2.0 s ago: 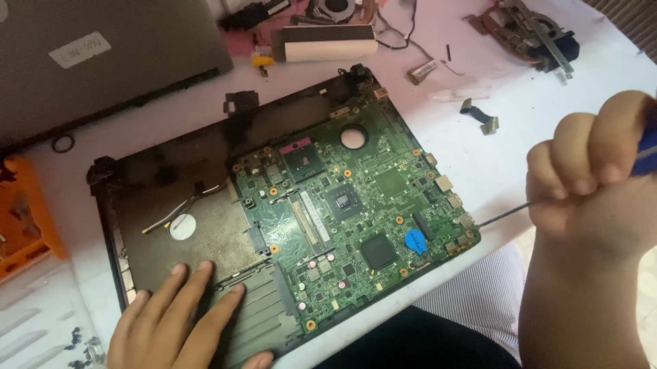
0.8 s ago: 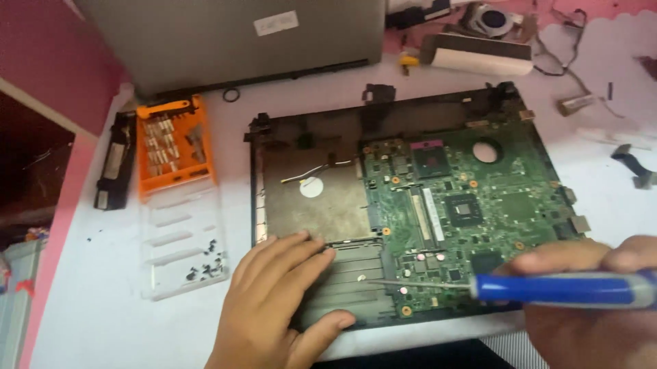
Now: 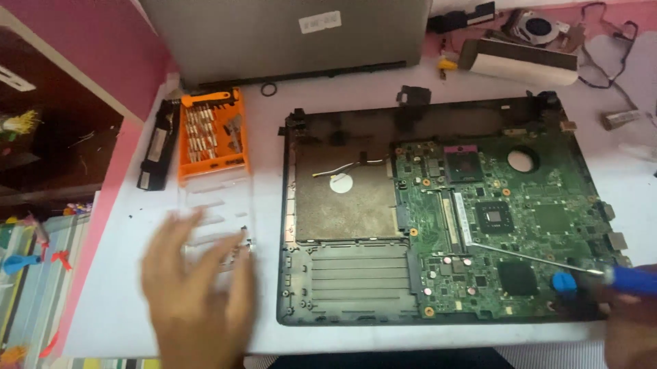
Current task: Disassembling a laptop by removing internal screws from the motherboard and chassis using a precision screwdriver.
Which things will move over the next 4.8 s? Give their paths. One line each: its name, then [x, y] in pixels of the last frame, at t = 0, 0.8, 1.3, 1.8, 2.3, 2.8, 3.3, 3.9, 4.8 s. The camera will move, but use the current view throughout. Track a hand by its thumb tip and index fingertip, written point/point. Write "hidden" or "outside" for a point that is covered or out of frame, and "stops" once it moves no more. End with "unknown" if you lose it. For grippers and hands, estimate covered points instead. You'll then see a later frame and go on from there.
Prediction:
blue-handled screwdriver: [642, 311] outside outside outside outside outside outside outside outside
left hand: [247, 256]/[245, 238] [382, 296]/[373, 250] [369, 312]/[370, 248] [375, 313]/[373, 249] [385, 299]/[375, 248] [382, 299]/[370, 248] [383, 313]/[375, 248] [369, 318]/[369, 249] [364, 318]/[367, 250]

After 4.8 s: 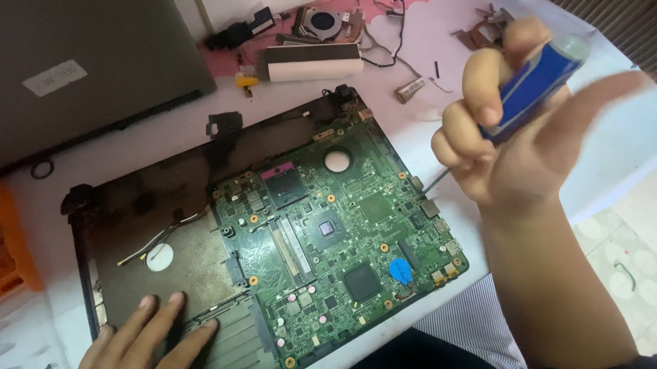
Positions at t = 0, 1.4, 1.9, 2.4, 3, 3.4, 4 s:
blue-handled screwdriver: [521, 100] [493, 100] [489, 96] [484, 99] [508, 94] [491, 97] [474, 100]
right hand: [600, 80]/[512, 55] [583, 61]/[472, 54] [556, 72]/[453, 64] [534, 96]/[455, 61] [579, 67]/[494, 71] [550, 80]/[477, 82] [510, 58]/[475, 60]

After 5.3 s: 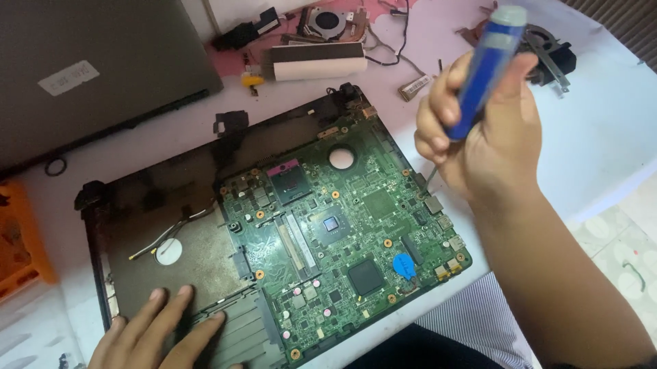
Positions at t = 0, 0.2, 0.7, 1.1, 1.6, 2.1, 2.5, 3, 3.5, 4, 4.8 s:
blue-handled screwdriver: [476, 90] [490, 79] [482, 92] [476, 91] [480, 95] [476, 82] [479, 78] [392, 185] [355, 268] [339, 302] [366, 183]
small black screw: hidden hidden hidden hidden hidden hidden [413, 177] [283, 266] [243, 334] outside hidden
left hand: outside/[225, 310] outside/[226, 309] outside/[227, 307] outside/[226, 307] outside/[227, 308] outside/[225, 309] outside/[224, 311] outside/[209, 326] outside/[186, 362] outside outside
right hand: [534, 61]/[456, 84] [574, 62]/[469, 76] [551, 67]/[461, 80] [545, 69]/[458, 75] [528, 66]/[451, 92] [528, 55]/[454, 81] [539, 45]/[460, 60] [413, 186]/[399, 158] [391, 266]/[352, 247] [374, 299]/[330, 287] [398, 176]/[379, 150]

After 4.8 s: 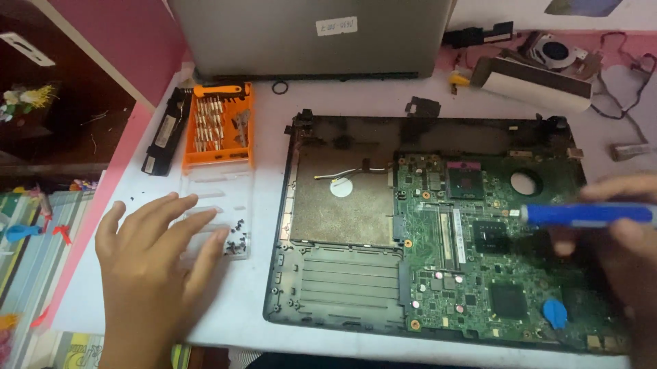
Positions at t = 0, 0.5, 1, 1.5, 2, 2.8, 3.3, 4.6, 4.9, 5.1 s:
blue-handled screwdriver: [560, 215] [622, 150] [610, 99] [612, 100] [592, 105] [586, 116] [587, 116] outside outside outside
left hand: [219, 231]/[210, 216] [348, 286]/[347, 260] [356, 285]/[359, 259] [444, 266]/[467, 176] [416, 286]/[443, 154] [421, 283]/[443, 152] [425, 280]/[444, 153] [402, 311]/[451, 174] [397, 308]/[447, 174] [397, 304]/[445, 173]
right hand: [616, 224]/[591, 191] [644, 171]/outside outside/[611, 68] [636, 56]/[630, 65] [598, 68]/[603, 73] [590, 85]/[595, 94] [596, 81]/[596, 97] outside unknown

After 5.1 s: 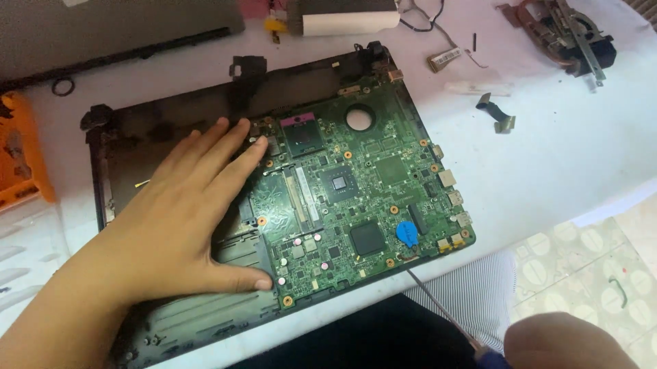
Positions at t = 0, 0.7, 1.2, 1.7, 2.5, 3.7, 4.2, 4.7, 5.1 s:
blue-handled screwdriver: [480, 330] [441, 329] [459, 323] [503, 289] hidden [453, 256] [507, 232] [494, 240] [482, 237]
left hand: [270, 295]/[265, 140] [273, 293]/[267, 141] [276, 297]/[271, 146] [276, 300]/[271, 147] [276, 301]/[271, 148] [278, 301]/[273, 149] [272, 314]/[275, 152] [272, 305]/[282, 177] [271, 316]/[264, 254]

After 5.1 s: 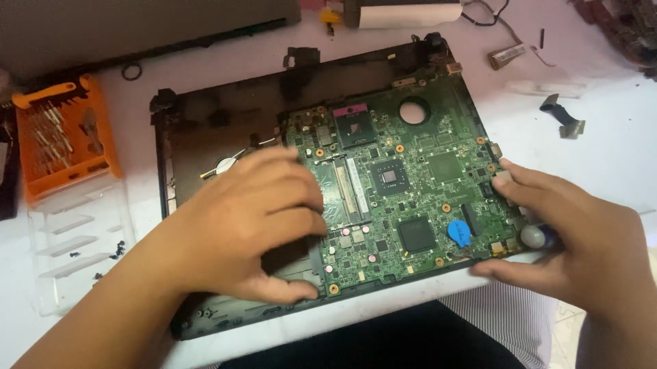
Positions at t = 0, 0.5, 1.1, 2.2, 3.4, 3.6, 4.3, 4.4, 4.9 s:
blue-handled screwdriver: [538, 237] [533, 238] [566, 180] [534, 167] stops
left hand: [322, 293]/[318, 233] [325, 295]/[318, 241] [315, 211]/[304, 199] [312, 249]/[322, 193] [320, 242]/[321, 230] [328, 236]/[324, 226] [341, 238]/[322, 216] [340, 236]/[323, 218] [315, 219]/[310, 211]
right hand: [477, 279]/[501, 184] [473, 276]/[493, 185] [561, 204]/[590, 201] [377, 298]/[387, 208] [485, 56]/[517, 96] [468, 55]/[479, 98] [456, 62]/[467, 81] [456, 65]/[458, 75] [451, 65]/[434, 76]

